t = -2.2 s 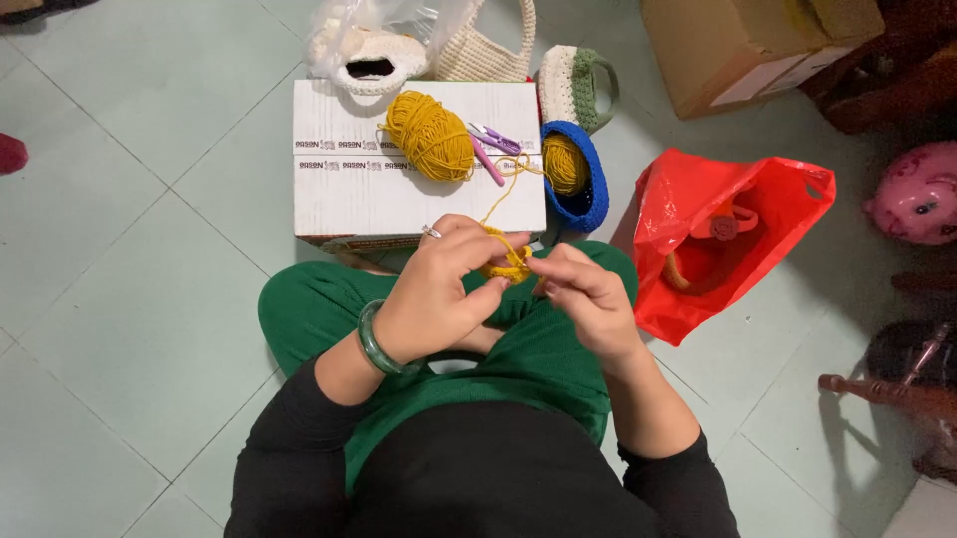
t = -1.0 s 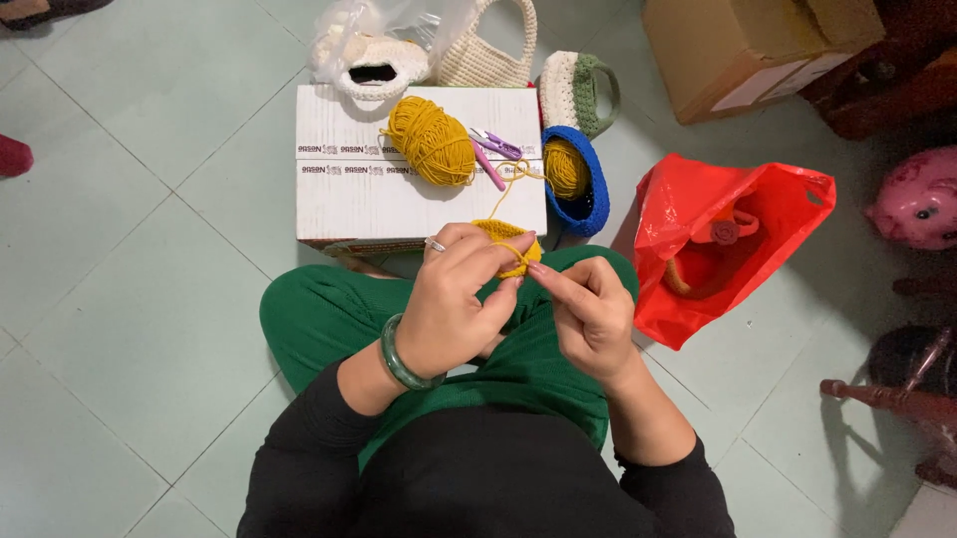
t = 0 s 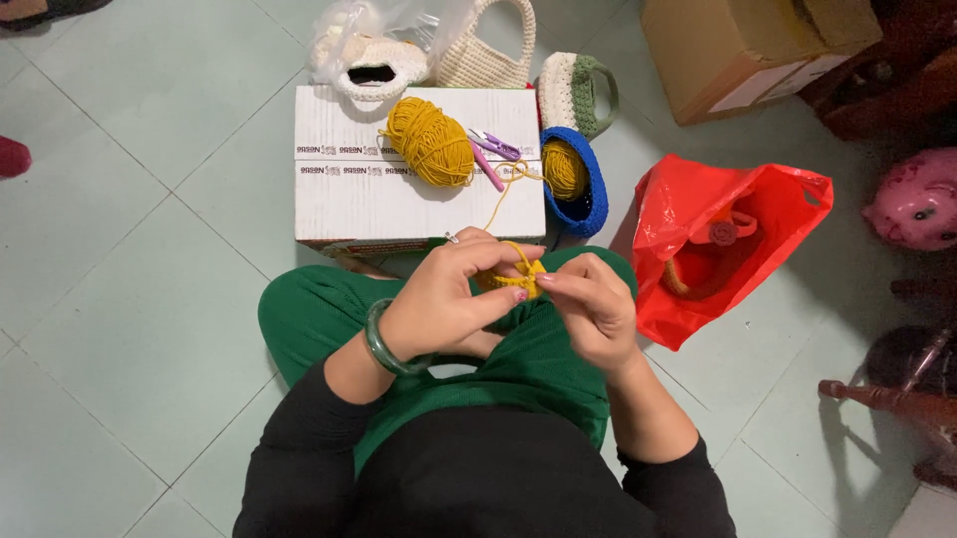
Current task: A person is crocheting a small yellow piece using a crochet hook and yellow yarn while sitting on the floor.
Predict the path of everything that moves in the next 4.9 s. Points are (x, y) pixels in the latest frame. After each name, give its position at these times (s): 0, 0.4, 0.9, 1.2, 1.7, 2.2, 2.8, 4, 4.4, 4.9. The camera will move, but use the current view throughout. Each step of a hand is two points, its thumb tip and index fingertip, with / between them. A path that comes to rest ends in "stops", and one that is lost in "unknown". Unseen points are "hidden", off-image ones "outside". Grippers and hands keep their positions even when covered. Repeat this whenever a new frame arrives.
small yellow crochet piece: (517, 278) (518, 289) (521, 256) (522, 251) (529, 241) (516, 267) (511, 271) (506, 297) (520, 288) (541, 267)
yellow-handled crochet hook: (549, 282) (563, 293) (567, 279) (566, 277) (547, 254) (562, 272) (543, 276) (562, 292) stops
left hand: (522, 294)/(527, 270) (518, 303)/(527, 282) (530, 281)/(534, 257) (534, 274)/(538, 252) (532, 263)/(531, 217) (515, 273)/(535, 248) (526, 283)/(532, 265) (507, 297)/(527, 282) (522, 291)/(536, 280) (549, 271)/(562, 243)
right hand: (555, 283)/(535, 275) (574, 291)/(539, 293) (576, 280)/(540, 268) (575, 281)/(539, 262) (555, 262)/(543, 247) (573, 275)/(531, 257) (555, 285)/(533, 269) (569, 291)/(525, 281) (556, 298)/(535, 273) (561, 281)/(553, 258)

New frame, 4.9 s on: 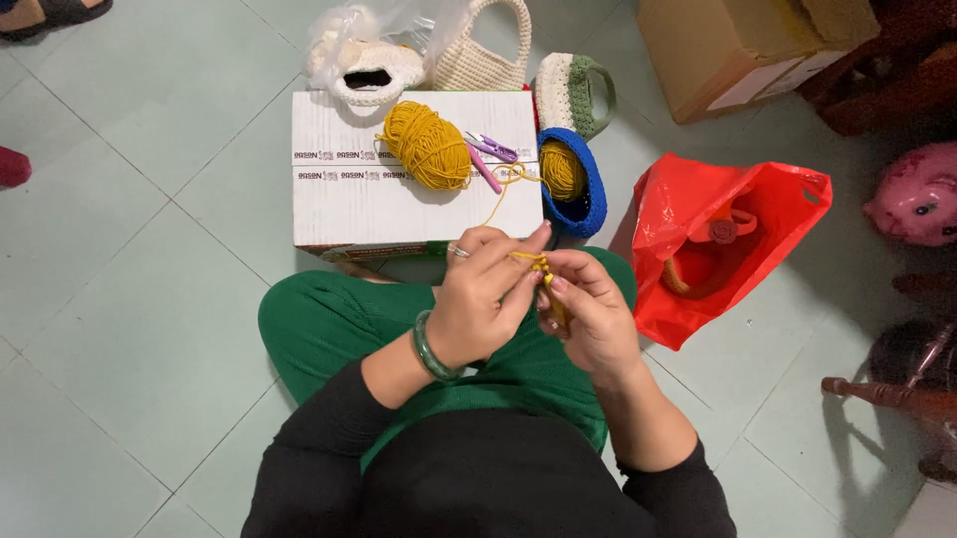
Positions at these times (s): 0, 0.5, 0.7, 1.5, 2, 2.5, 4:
small yellow crochet piece: (535, 267) (513, 291) (509, 291) (516, 294) (523, 275) (522, 272) (506, 280)
left hand: (543, 271)/(555, 244) (511, 294)/(527, 265) (507, 295)/(529, 268) (511, 296)/(525, 290) (515, 288)/(526, 273) (514, 288)/(526, 272) (502, 287)/(521, 269)
right hand: (556, 281)/(548, 259) (558, 278)/(543, 271) (564, 278)/(541, 275) (544, 292)/(526, 273) (566, 287)/(536, 278) (569, 294)/(542, 278) (569, 284)/(528, 281)

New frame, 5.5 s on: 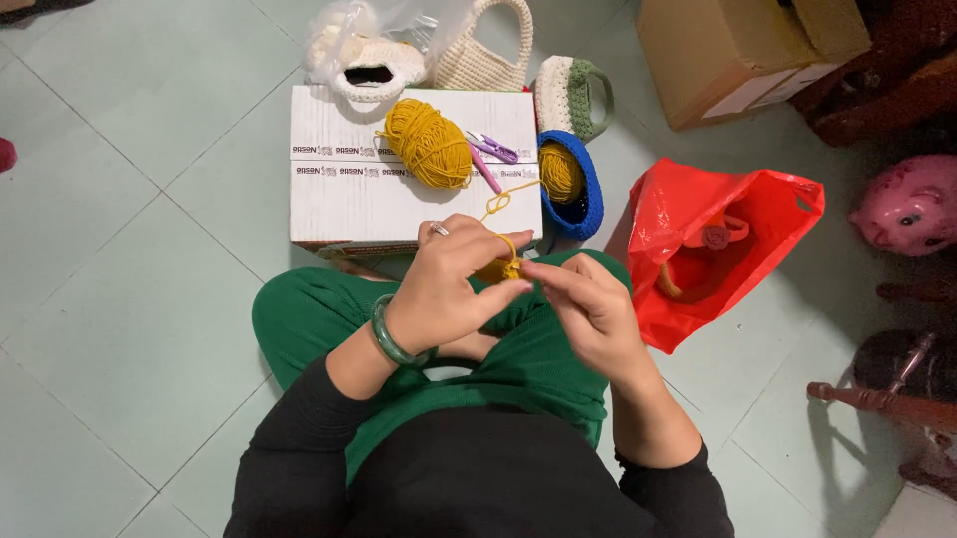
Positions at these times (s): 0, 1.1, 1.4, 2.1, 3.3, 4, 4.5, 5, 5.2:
small yellow crochet piece: (502, 269) (502, 297) (499, 303) (487, 312) (518, 291) (513, 325) (506, 302) (512, 303) (509, 275)
yellow-handled crochet hook: (537, 276) (539, 280) (536, 288) (545, 303) (553, 285) (546, 295) (545, 279) (547, 277) (547, 267)
left hand: (528, 285)/(519, 262) (509, 290)/(522, 268) (513, 299)/(524, 273) (495, 314)/(528, 294) (528, 297)/(536, 241) (483, 302)/(479, 305) (434, 218)/(462, 265) (463, 279)/(507, 276) (534, 318)/(530, 247)
right hand: (551, 285)/(525, 266) (552, 278)/(542, 266) (551, 283)/(537, 274) (557, 299)/(547, 297) (532, 301)/(527, 274) (540, 317)/(525, 314) (530, 298)/(518, 283) (539, 300)/(519, 282) (531, 288)/(525, 266)

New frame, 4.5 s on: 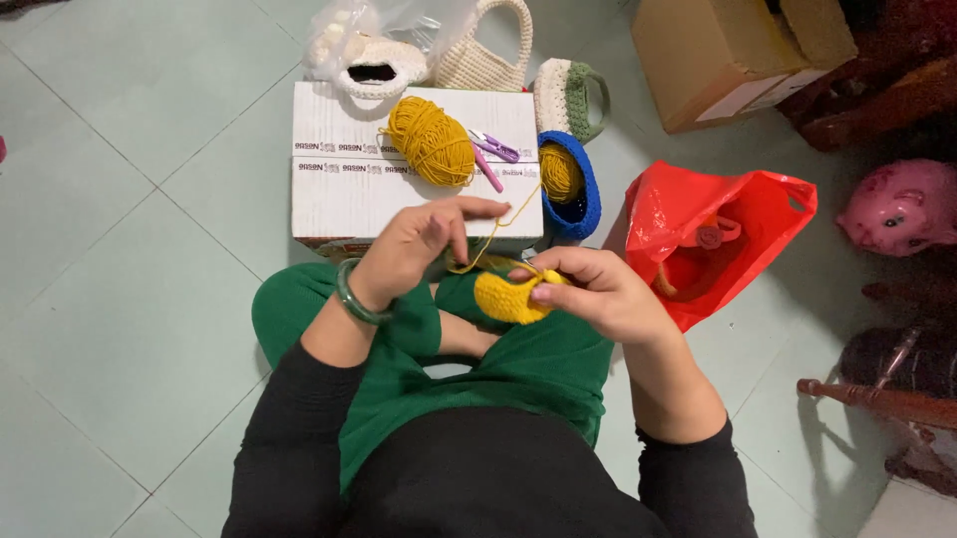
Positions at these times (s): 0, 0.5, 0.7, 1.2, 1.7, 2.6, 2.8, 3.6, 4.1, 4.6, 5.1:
small yellow crochet piece: (510, 299) (515, 300) (513, 272) (500, 272) (500, 276) (499, 278) (510, 255) (506, 284) stops
yellow-handled crochet hook: (549, 276) (550, 275) (550, 265) (546, 266) (546, 277) (564, 283) (564, 278) (551, 276) (547, 280) (569, 293) (553, 280)
left hand: (441, 213)/(466, 262) (470, 274)/(511, 273) (538, 315)/(535, 243) (517, 290)/(526, 241) (513, 291)/(527, 258) (508, 286)/(527, 263) (518, 277)/(535, 255) (508, 285)/(530, 256) (508, 288)/(531, 260) (514, 290)/(537, 266) (512, 294)/(533, 254)
right hand: (533, 295)/(521, 280) (542, 297)/(522, 279) (534, 285)/(529, 263) (548, 277)/(544, 228) (551, 280)/(534, 268) (584, 284)/(529, 270) (576, 287)/(529, 261) (574, 281)/(538, 265) (569, 285)/(537, 272) (588, 291)/(540, 282) (579, 282)/(540, 271)

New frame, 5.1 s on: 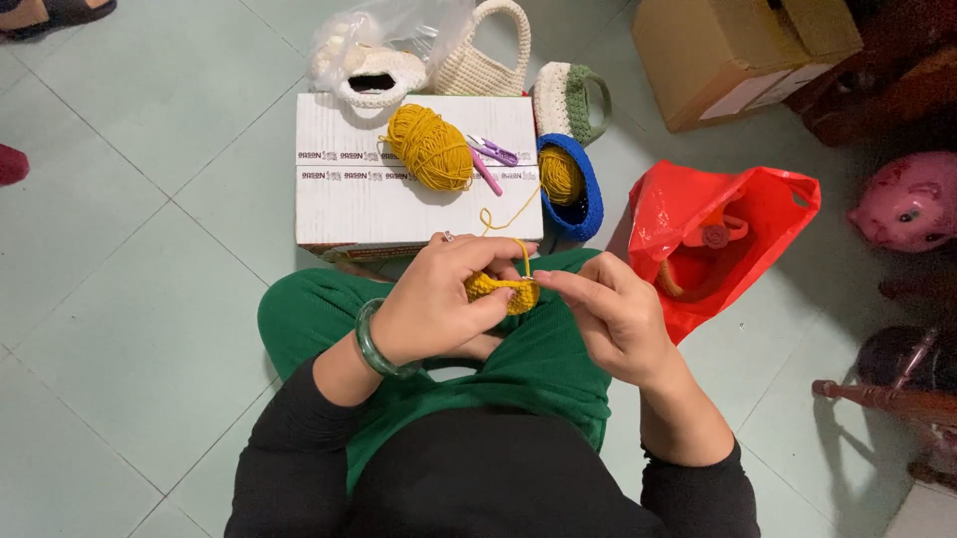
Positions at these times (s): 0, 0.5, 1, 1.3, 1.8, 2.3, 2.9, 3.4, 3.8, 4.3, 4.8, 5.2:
small yellow crochet piece: (504, 291) (506, 295) (502, 289) (520, 253) (504, 250) (500, 276) (504, 268) (485, 301) (472, 310) (497, 304) stops
yellow-handled crochet hook: (547, 282) (545, 280) (565, 290) (564, 277) (535, 257) (537, 273) (541, 281) (539, 283) (541, 298) stops
left hand: (507, 297)/(527, 256) (506, 295)/(530, 257) (508, 295)/(529, 261) (514, 268)/(533, 238) (522, 264)/(518, 226) (532, 293)/(523, 260) (529, 276)/(527, 230) (499, 308)/(529, 266) (484, 318)/(527, 281) (510, 317)/(539, 276) (509, 311)/(529, 278) (509, 312)/(526, 270)
right hand: (573, 284)/(534, 273) (564, 287)/(536, 272) (581, 289)/(534, 278) (574, 283)/(536, 263) (543, 261)/(530, 241) (558, 282)/(526, 264) (548, 275)/(536, 249) (555, 277)/(537, 275) (559, 291)/(538, 293) (541, 304)/(526, 278) (540, 304)/(524, 289) (545, 298)/(526, 287)

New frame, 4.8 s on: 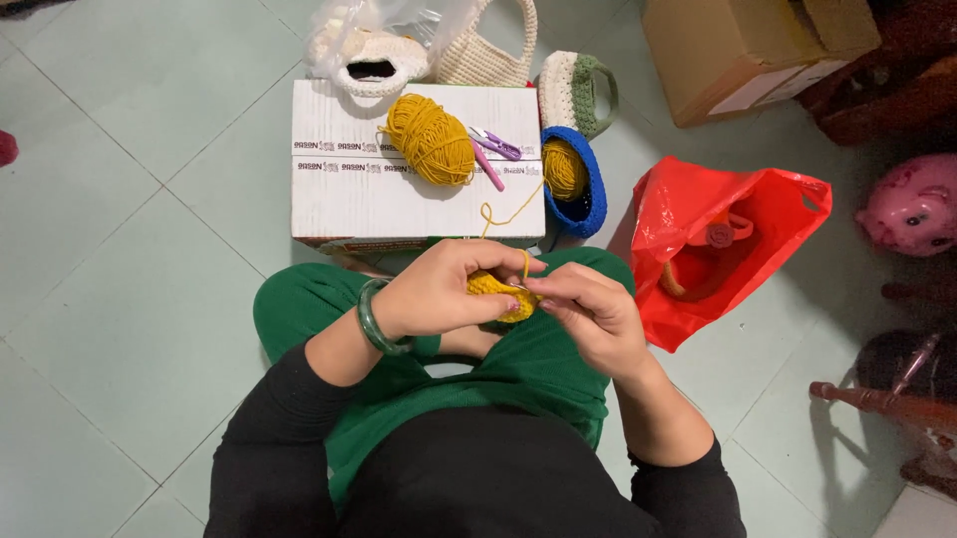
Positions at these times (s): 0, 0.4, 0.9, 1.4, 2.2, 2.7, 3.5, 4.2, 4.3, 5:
small yellow crochet piece: (504, 296) (502, 296) (498, 290) (516, 257) (505, 268) (513, 262) (486, 309) (490, 310) (490, 311) (502, 295)
yellow-handled crochet hook: (538, 297) (542, 296) (559, 292) (540, 263) (547, 269) (556, 267) (544, 295) (551, 297) (551, 301) (541, 295)
left hand: (512, 308)/(532, 275) (512, 310)/(530, 267) (511, 299)/(530, 265) (530, 246)/(538, 217) (526, 277)/(534, 256) (538, 275)/(544, 202) (491, 308)/(541, 263) (493, 308)/(547, 262) (491, 309)/(547, 263) (501, 301)/(536, 258)
right hand: (543, 301)/(528, 286) (549, 296)/(529, 284) (571, 291)/(526, 277) (549, 269)/(540, 243) (561, 281)/(535, 255) (558, 272)/(559, 252) (558, 287)/(542, 288) (558, 295)/(552, 289) (560, 296)/(551, 290) (556, 300)/(530, 289)

